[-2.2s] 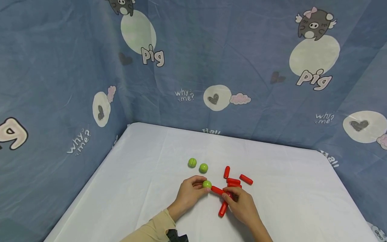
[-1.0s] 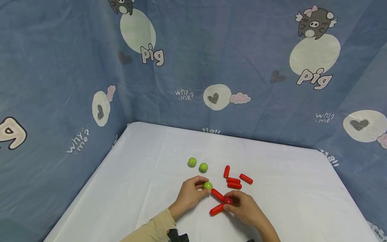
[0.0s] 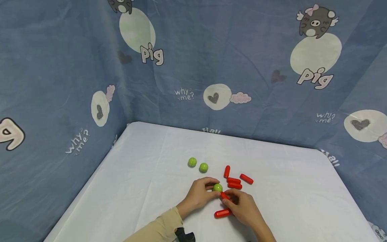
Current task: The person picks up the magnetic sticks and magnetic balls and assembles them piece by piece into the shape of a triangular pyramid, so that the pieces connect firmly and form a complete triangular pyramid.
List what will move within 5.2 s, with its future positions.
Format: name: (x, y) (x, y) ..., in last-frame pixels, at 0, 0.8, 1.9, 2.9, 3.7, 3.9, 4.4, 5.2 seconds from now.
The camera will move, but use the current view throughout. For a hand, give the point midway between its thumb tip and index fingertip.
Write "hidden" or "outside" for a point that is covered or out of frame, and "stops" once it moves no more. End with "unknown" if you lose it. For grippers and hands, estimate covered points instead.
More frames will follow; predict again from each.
left hand: (214, 187) (212, 181) (219, 162) (222, 166) (223, 168) (222, 169) (221, 169) (221, 164)

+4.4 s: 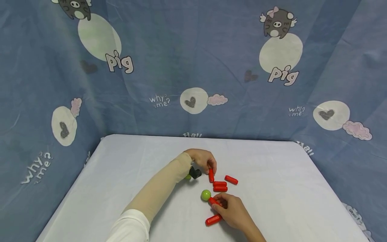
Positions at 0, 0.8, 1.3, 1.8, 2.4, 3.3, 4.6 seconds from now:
red magnetic stick: (211, 175) (211, 169) (211, 174) (211, 172) (203, 166) (182, 187) (191, 197)
left hand: (205, 173) (204, 168) (204, 171) (204, 171) (195, 165) (174, 187) (183, 197)

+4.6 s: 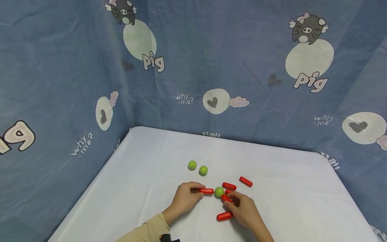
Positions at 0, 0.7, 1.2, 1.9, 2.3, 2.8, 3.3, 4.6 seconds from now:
red magnetic stick: (224, 216) (224, 216) (222, 215) (219, 213) stops
right hand: (219, 199) (219, 199) (219, 198) (217, 198) (218, 196) (217, 193) (216, 191) (211, 187)

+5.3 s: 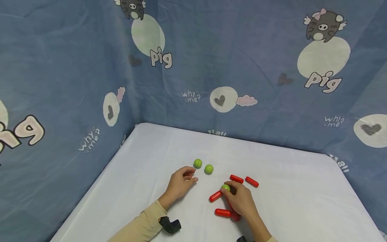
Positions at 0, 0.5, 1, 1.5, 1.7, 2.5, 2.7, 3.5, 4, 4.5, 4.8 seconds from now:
striped green magnetic ball: (198, 163) (198, 163) (198, 163) (198, 163) (198, 163) (194, 172) (194, 176) (199, 191) (203, 195) stops
left hand: (191, 174) (187, 167) (188, 162) (193, 161) (194, 161) (191, 170) (191, 175) (196, 190) (200, 196) stops

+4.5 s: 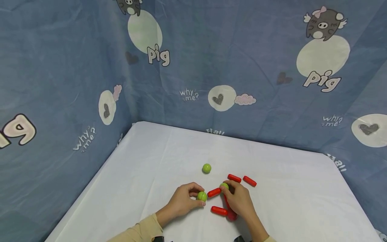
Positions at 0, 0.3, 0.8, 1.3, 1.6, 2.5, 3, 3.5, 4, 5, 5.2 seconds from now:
left hand: (199, 197) (200, 197) (200, 197) (200, 197) (201, 198) (201, 198) (201, 198) (201, 199) (202, 199) (203, 202) (204, 203)
right hand: (217, 184) (217, 184) (217, 184) (217, 184) (217, 184) (221, 206) (217, 212) (217, 212) stops

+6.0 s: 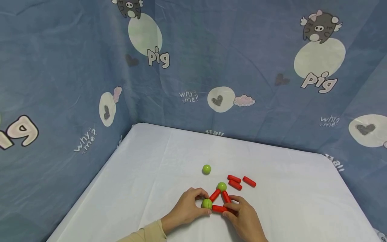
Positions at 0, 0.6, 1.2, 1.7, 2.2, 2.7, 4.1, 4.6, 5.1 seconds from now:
right hand: (216, 209) (215, 208) (215, 208) (221, 202) (254, 189) (257, 190) (247, 183) (248, 180) (248, 178)

